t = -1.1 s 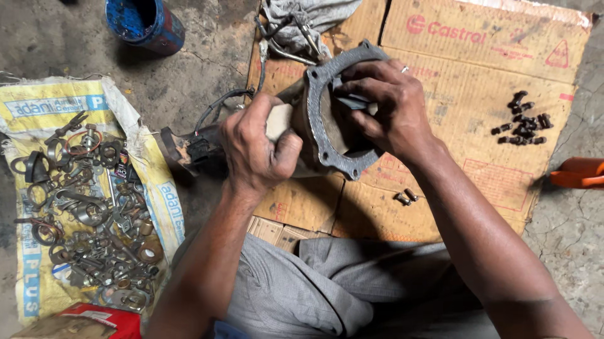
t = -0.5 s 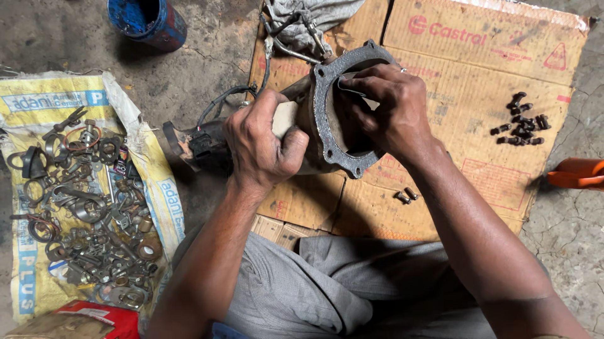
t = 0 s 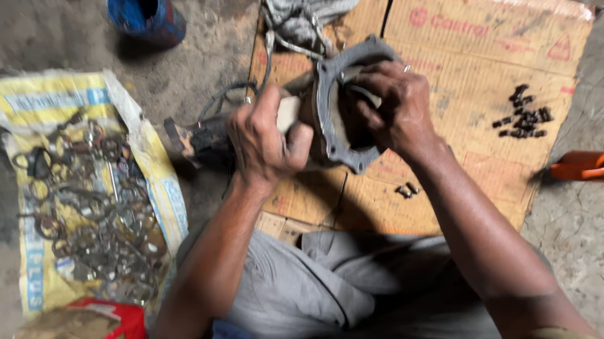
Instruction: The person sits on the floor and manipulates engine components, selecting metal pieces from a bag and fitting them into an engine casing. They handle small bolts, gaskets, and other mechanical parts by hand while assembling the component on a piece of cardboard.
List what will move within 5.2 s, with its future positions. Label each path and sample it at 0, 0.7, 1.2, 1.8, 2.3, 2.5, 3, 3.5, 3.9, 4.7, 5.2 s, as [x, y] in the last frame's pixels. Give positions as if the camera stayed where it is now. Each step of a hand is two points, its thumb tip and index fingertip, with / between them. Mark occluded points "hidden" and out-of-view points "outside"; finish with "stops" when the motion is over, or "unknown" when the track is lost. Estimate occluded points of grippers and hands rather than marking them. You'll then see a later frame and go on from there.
flanged metal engine casing: [311, 117] [316, 123] [318, 119] [320, 119] [320, 118] [320, 118] [321, 117] [315, 112] [317, 113] [321, 114] [323, 114]
folded gray sandpaper piece: [361, 92] [364, 98] [364, 96] [361, 98] [364, 98] [365, 97] [362, 104] [388, 82] [380, 79] [368, 83] [367, 85]
left hand: [299, 121]/[286, 109] [305, 127]/[292, 117] [307, 127]/[292, 117] [307, 128]/[293, 120] [307, 129]/[294, 120] [307, 127]/[294, 118] [307, 127]/[294, 120] [302, 118]/[289, 111] [300, 118]/[289, 112] [306, 119]/[294, 112] [308, 120]/[297, 109]
right hand: [357, 104]/[353, 81] [360, 103]/[360, 78] [358, 103]/[358, 79] [354, 103]/[353, 79] [358, 100]/[358, 78] [358, 112]/[357, 89] [351, 113]/[354, 93] [384, 77]/[383, 71] [365, 76]/[373, 63] [372, 75]/[368, 61] [369, 79]/[371, 68]

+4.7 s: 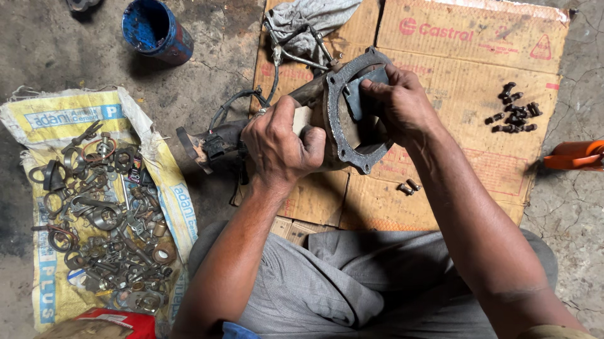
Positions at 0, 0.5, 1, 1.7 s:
right hand: [365, 85]/[360, 72] [362, 89]/[364, 79] [363, 88]/[363, 83] [347, 100]/[361, 81]

